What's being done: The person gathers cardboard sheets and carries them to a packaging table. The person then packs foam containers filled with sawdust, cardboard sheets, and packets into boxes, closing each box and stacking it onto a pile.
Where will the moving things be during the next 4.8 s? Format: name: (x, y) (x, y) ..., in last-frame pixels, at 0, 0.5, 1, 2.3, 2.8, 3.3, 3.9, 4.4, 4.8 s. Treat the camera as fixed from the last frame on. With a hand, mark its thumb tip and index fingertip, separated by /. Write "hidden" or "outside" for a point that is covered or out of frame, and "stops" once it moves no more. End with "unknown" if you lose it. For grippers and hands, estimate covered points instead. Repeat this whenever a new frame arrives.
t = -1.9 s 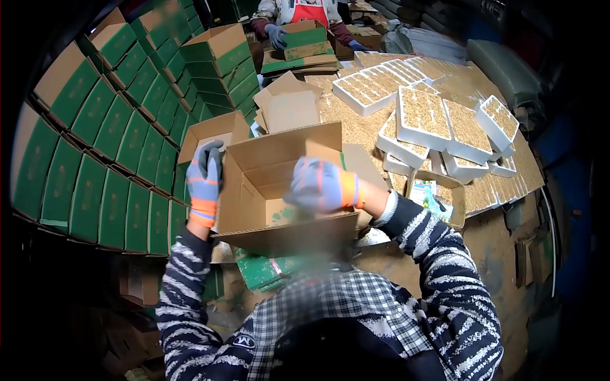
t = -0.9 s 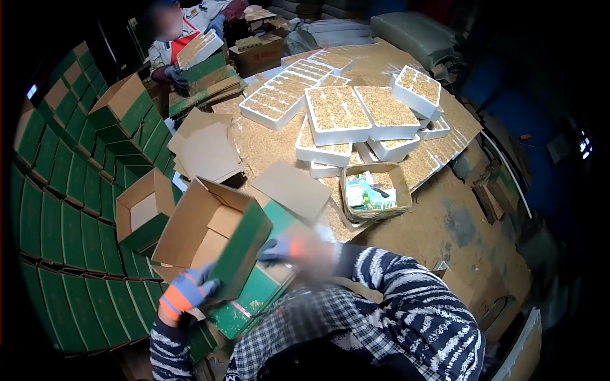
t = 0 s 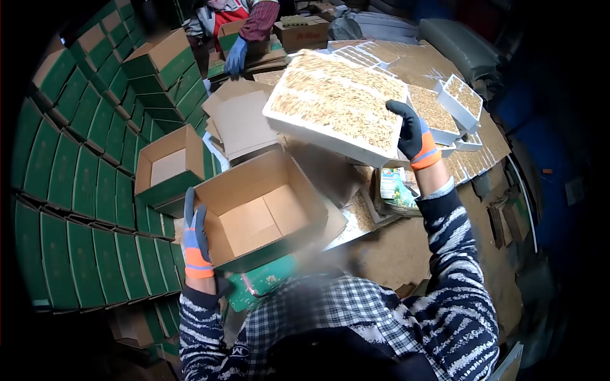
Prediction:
green cardboard box: (257, 211) (255, 230) (252, 217) (265, 225) (265, 225) (266, 215) (219, 183) (147, 165) (151, 162)
green cardboard box: (262, 281) (262, 281) (262, 281) (262, 281) (262, 281) (262, 281) (262, 281) (262, 281) (267, 230)
foam container of sawdust: (335, 105) (253, 204) (276, 220) (276, 220) hidden hidden hidden hidden hidden
cardboard sheet: (329, 173) (329, 173) (329, 173) (280, 162) (255, 208) (266, 219) hidden hidden hidden
left hand: (201, 208)/(193, 189) (205, 229)/(182, 199) (198, 226)/(180, 193) (217, 176)/(226, 162) (227, 223)/(229, 222) (217, 237)/(211, 226) (171, 213)/(181, 192) (163, 204)/(150, 198) (250, 268)/(237, 242)
right hand: (388, 122)/(385, 108) (271, 172)/(273, 149) (367, 168)/(366, 154) (324, 197)/(318, 190) (295, 228)/(293, 224) (315, 192)/(307, 174) (270, 174)/(283, 138) (178, 153)/(186, 136) (277, 254)/(265, 231)

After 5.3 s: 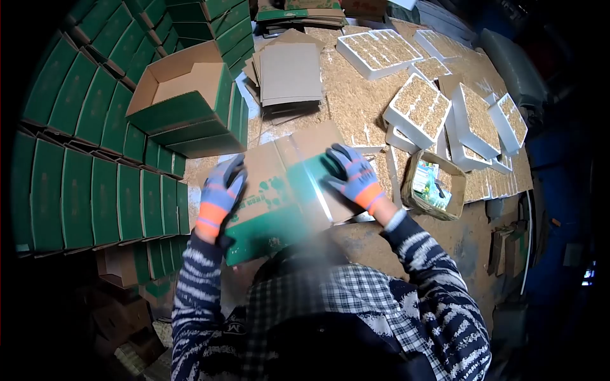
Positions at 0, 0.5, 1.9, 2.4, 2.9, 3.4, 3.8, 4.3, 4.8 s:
green cardboard box: (286, 190) (288, 207) (272, 193) (299, 176) (303, 169) (297, 136) (281, 169) (279, 165) (314, 163)
foam container of sawdust: (417, 110) (417, 110) (417, 110) (417, 110) (417, 110) (417, 110) (417, 110) (416, 110) (400, 96)
pale plastic strap: (315, 186) (317, 185) (280, 177) hidden hidden hidden hidden hidden hidden
left hand: (243, 175)/(241, 158) (270, 188)/(261, 172) (250, 182)/(245, 154) (246, 171)/(258, 148) (284, 172)/(296, 159) (215, 169)/(216, 137) (261, 224)/(271, 204) (215, 150)/(204, 123) (260, 124)/(253, 104)
right hand: (327, 179)/(331, 151) (333, 206)/(325, 196) (337, 168)/(326, 142) (341, 211)/(340, 195) (330, 227)/(330, 171) (344, 182)/(356, 141) (388, 149)/(381, 148) (401, 124)/(402, 122) (463, 145)/(463, 109)

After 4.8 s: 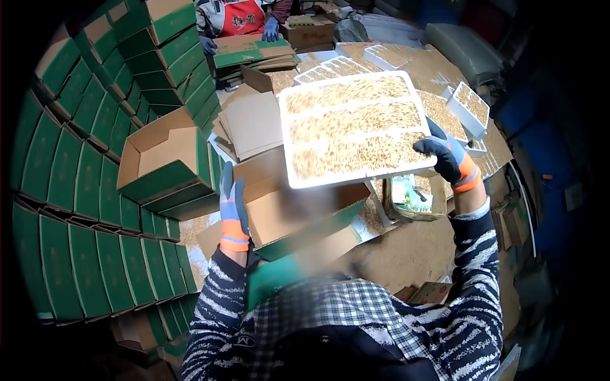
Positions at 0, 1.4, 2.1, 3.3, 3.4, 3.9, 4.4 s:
green cardboard box: (295, 205) (298, 202) (298, 202) (272, 182) (252, 130) (146, 140) (147, 119)
foam container of sawdust: (355, 129) (294, 206) (294, 206) hidden hidden hidden hidden
cardboard sheet: (254, 124) (216, 89) (294, 150) hidden hidden hidden hidden
small colorful packet: hidden (402, 187) (401, 152) hidden hidden hidden hidden
left hand: (241, 182)/(230, 164) (189, 119)/(183, 112) (238, 246)/(248, 222) (207, 210)/(210, 193) (156, 193)/(133, 185) (160, 191)/(130, 194) (164, 176)/(163, 184)
right hand: (420, 154)/(412, 122) (398, 199)/(397, 192) (398, 165)/(397, 156) (313, 164)/(315, 126) (307, 129)/(311, 98) (175, 136)/(190, 119) (185, 117)/(190, 120)

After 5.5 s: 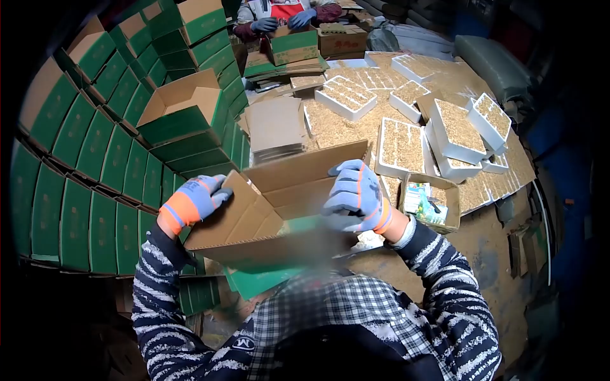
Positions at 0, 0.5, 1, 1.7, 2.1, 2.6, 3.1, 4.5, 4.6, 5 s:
green cardboard box: (281, 210) (318, 199) (253, 180) (298, 221) (295, 222) (273, 273) (252, 287) (289, 218) (298, 225) (298, 225)
foam container of sawdust: (401, 148) (401, 148) (401, 148) (401, 142) (382, 113) (312, 197) (306, 238) (303, 224) stops
left hand: (228, 196)/(227, 187) (284, 216)/(295, 197) (216, 173)/(214, 146) (286, 242)/(292, 239) (237, 185)/(231, 163) (232, 234)/(225, 202) (227, 248)/(216, 218) (244, 164)/(250, 149) (246, 147)/(244, 135) (268, 143)/(255, 133)
right hand: (329, 220)/(326, 212) (328, 266)/(302, 225) (300, 193)/(303, 166) (396, 149)/(393, 166) (423, 143)/(418, 136) (354, 187)/(359, 151) (338, 206)/(329, 178) (331, 200)/(326, 185) (385, 165)/(388, 156) (420, 201)/(423, 199)

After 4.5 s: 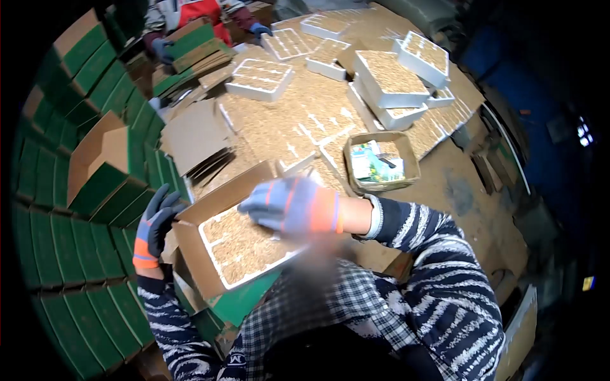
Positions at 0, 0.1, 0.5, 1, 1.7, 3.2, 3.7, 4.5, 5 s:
green cardboard box: (238, 233) (81, 158) stops
green cardboard box: (243, 300) (243, 300) (243, 300) (243, 300) (243, 300) (210, 251) (188, 275) (218, 278) (184, 251)
cardboard sheet: (195, 135) (195, 135) (196, 136) (166, 112) (248, 247) hidden hidden hidden hidden
small colorful packet: hidden hidden (369, 155) (279, 189) hidden hidden hidden hidden hidden
left hand: (167, 209)/(168, 186) (166, 183)/(161, 169) (193, 160)/(177, 153) (139, 162)/(136, 152) (176, 278)/(162, 257) (204, 241)/(189, 228) (183, 255)/(165, 246) (206, 263)/(209, 241) (164, 259)/(158, 230)
right hand: (260, 223)/(248, 209) (313, 151)/(313, 139) (369, 164)/(371, 160) (289, 198)/(273, 180) (312, 214)/(304, 168) (241, 272)/(220, 251) (214, 219)/(195, 188) (254, 288)/(221, 264) (237, 262)/(229, 243)

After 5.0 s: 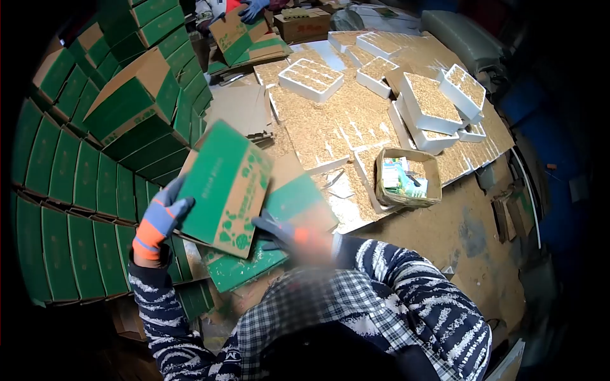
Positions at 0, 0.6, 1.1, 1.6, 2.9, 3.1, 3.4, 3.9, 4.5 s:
green cardboard box: (224, 190) (223, 177) (245, 185) (280, 195) (279, 182) (279, 182) (279, 182) (278, 187) (232, 16)
foam container of sawdust: (319, 143) (320, 131) (324, 97) (266, 161) (282, 183) (282, 183) hidden hidden hidden
cardboard sheet: (238, 110) (238, 110) (238, 110) (238, 110) (216, 73) (236, 91) (279, 173) (279, 192) hidden
small colorful packet: hidden hidden hidden hidden (393, 169) (386, 128) hidden hidden hidden
left hand: (194, 201)/(195, 176) (171, 195)/(168, 178) (197, 185)/(190, 168) (200, 161)/(210, 154) (188, 99)/(186, 90) (203, 157)/(204, 137) (279, 228)/(285, 217) (245, 222)/(233, 209) (96, 124)/(81, 129)
right hand: (262, 227)/(257, 210) (317, 147)/(333, 159) (371, 105)/(374, 101) (297, 145)/(299, 109) (394, 177)/(393, 176) (394, 139)/(392, 131) (339, 143)/(333, 132) (313, 155)/(308, 148) (280, 32)/(279, 26)

